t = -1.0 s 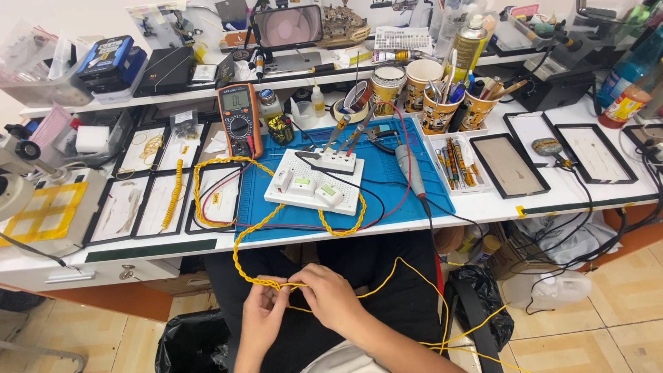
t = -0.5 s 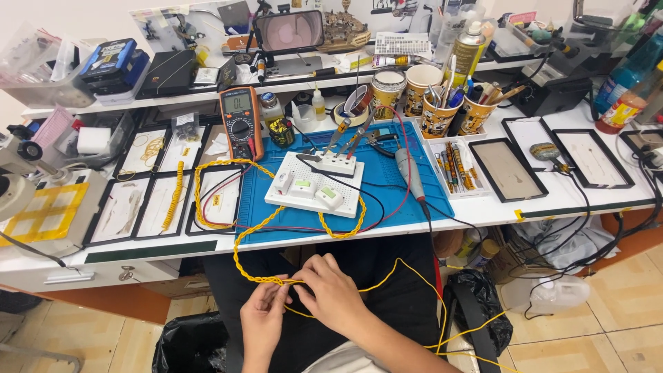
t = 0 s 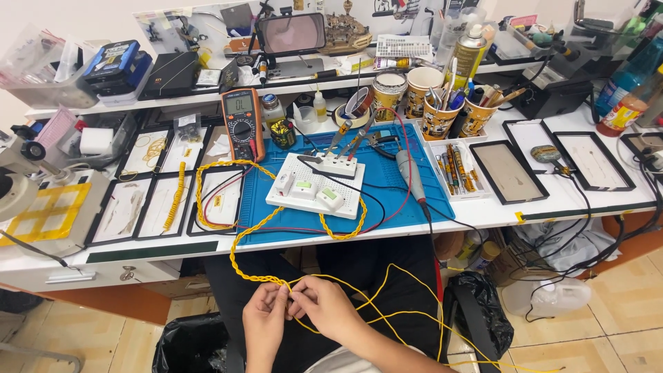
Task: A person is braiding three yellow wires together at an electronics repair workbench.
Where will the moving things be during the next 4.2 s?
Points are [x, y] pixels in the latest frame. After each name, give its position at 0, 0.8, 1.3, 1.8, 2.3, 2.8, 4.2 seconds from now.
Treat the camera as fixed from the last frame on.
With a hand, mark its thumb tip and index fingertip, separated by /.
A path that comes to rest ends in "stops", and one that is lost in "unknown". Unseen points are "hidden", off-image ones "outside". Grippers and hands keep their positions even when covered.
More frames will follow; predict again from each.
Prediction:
braided yellow wires: [278, 282] [279, 286] [276, 286] [261, 280] [256, 283] [269, 284] [269, 281]
left hand: [285, 288]/[288, 290] [292, 290]/[298, 289] [288, 292]/[292, 286] [271, 283]/[273, 281] [263, 284]/[266, 279] [279, 287]/[284, 285] [274, 288]/[279, 273]
right hand: [292, 294]/[291, 301] [297, 298]/[283, 277] [299, 296]/[286, 263] [307, 312]/[300, 312] [488, 359]/[502, 365] [402, 323]/[395, 321] [289, 302]/[281, 278]

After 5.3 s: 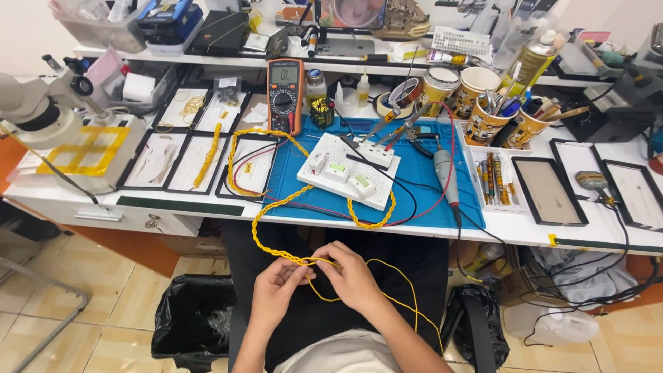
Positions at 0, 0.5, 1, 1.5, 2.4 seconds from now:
right hand: [319, 261]/[313, 260] [314, 267]/[307, 267] [315, 268]/[311, 267] [316, 268]/[312, 269] [317, 272]/[322, 276]

